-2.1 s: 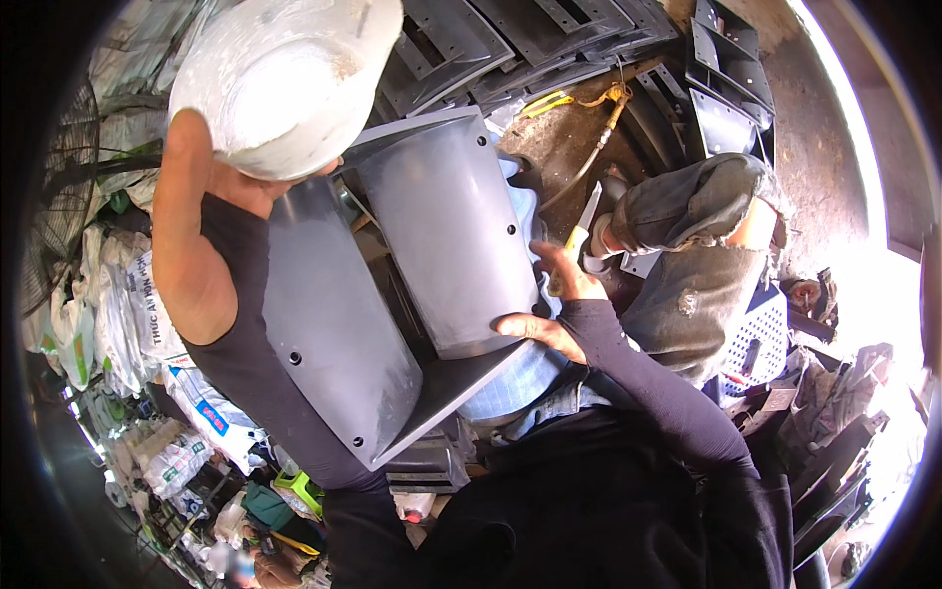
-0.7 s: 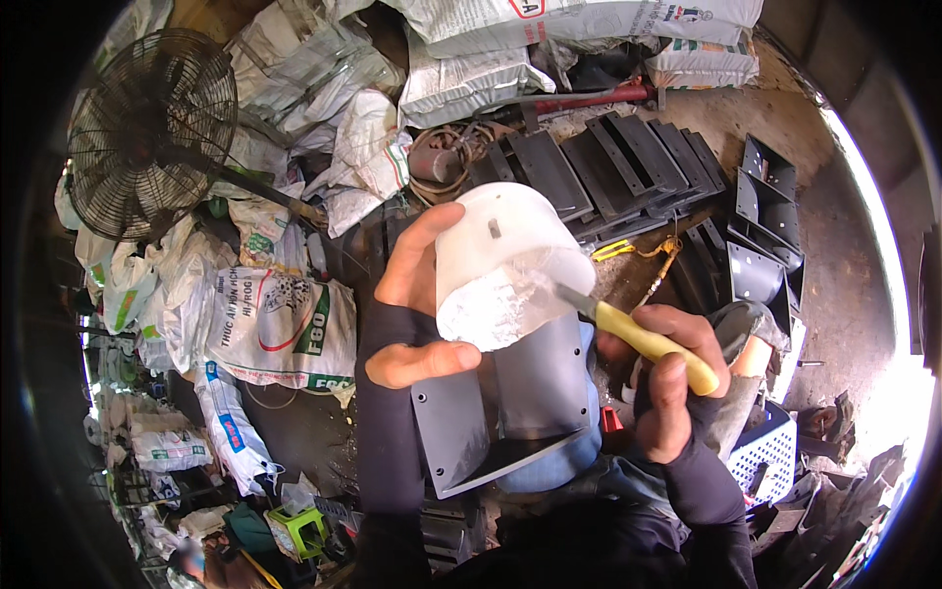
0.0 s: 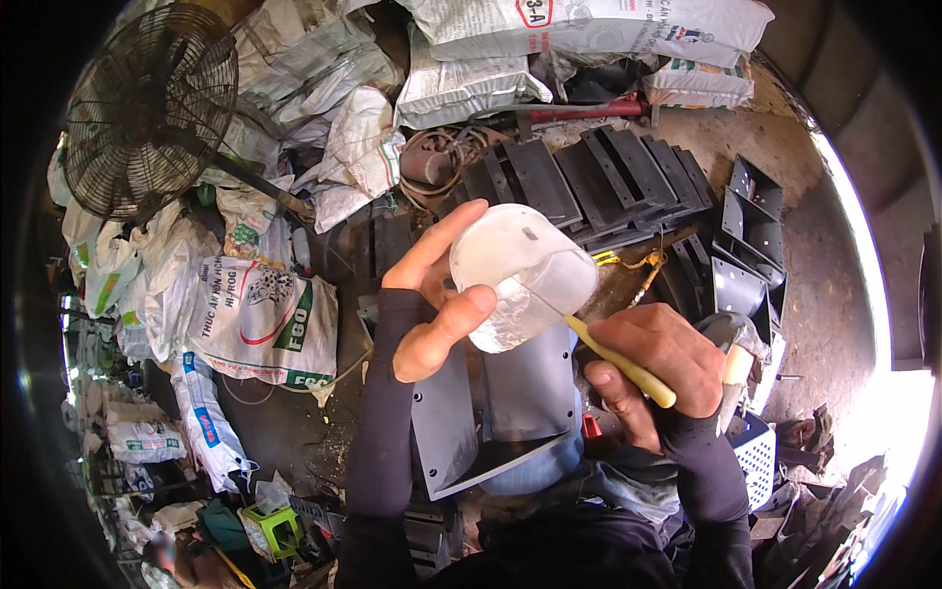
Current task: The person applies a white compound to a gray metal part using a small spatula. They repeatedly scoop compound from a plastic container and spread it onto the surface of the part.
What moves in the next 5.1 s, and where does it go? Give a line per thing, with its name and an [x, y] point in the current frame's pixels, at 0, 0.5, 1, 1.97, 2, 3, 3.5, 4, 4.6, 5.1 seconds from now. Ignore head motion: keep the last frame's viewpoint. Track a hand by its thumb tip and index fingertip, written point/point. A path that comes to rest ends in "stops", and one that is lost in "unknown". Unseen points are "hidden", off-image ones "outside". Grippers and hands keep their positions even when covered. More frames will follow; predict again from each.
white plastic container of compound: [521, 275] [527, 281] [527, 278] [534, 288] [533, 288] [522, 268] [507, 252] [505, 262] [518, 264] [516, 263]
yellow-handled spatula knife: [592, 337] [591, 334] [561, 357] [553, 371] [557, 371] [591, 364] [581, 402] [584, 397] [599, 391] [646, 407]
left hand: [489, 300]/[477, 202] [493, 313]/[484, 207] [488, 309]/[479, 203] [502, 322]/[484, 212] [501, 320]/[483, 210] [496, 304]/[472, 198] [486, 269]/[452, 193] [486, 270]/[455, 199] [504, 280]/[469, 201] [514, 287]/[474, 202]
right hand: [586, 371]/[597, 333] [584, 366]/[593, 331] [564, 391]/[567, 354] [558, 413]/[556, 382] [565, 408]/[564, 376] [586, 402]/[598, 365] [570, 455]/[586, 420] [592, 438]/[586, 423] [599, 444]/[599, 423] [653, 455]/[663, 420]

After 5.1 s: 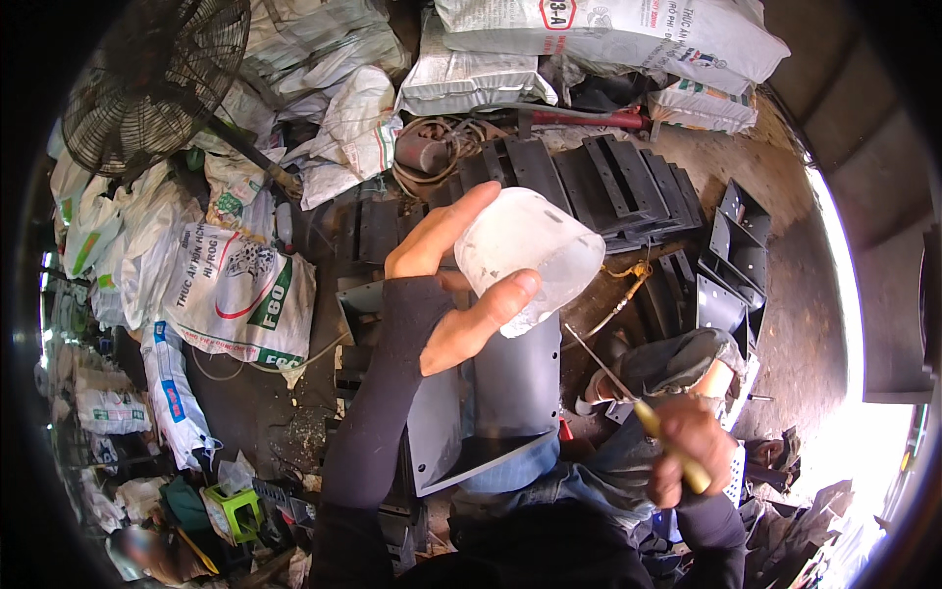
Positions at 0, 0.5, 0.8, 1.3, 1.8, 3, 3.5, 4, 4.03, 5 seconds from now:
white plastic container of compound: [528, 256] [545, 268] [543, 268] [537, 265] [553, 275] [458, 222] stops
yellow-handled spatula knife: [642, 411] [643, 368] [649, 366] [607, 425] [644, 370] [588, 398] [585, 399] stops
left hand: [526, 281]/[490, 191] [549, 310]/[520, 198] [545, 307]/[516, 201] [536, 297]/[503, 198] [552, 324]/[537, 212] [398, 185]/[429, 175] [401, 185]/[436, 181] [400, 192]/[427, 179] [401, 193]/[427, 179] [397, 192]/[416, 175]
right hand: [646, 457]/[658, 424] [689, 377]/[669, 362] [688, 383]/[673, 362] [611, 462]/[621, 448] [681, 389]/[667, 364] [619, 410]/[606, 400] [607, 418]/[598, 408] [598, 422]/[590, 411] stops

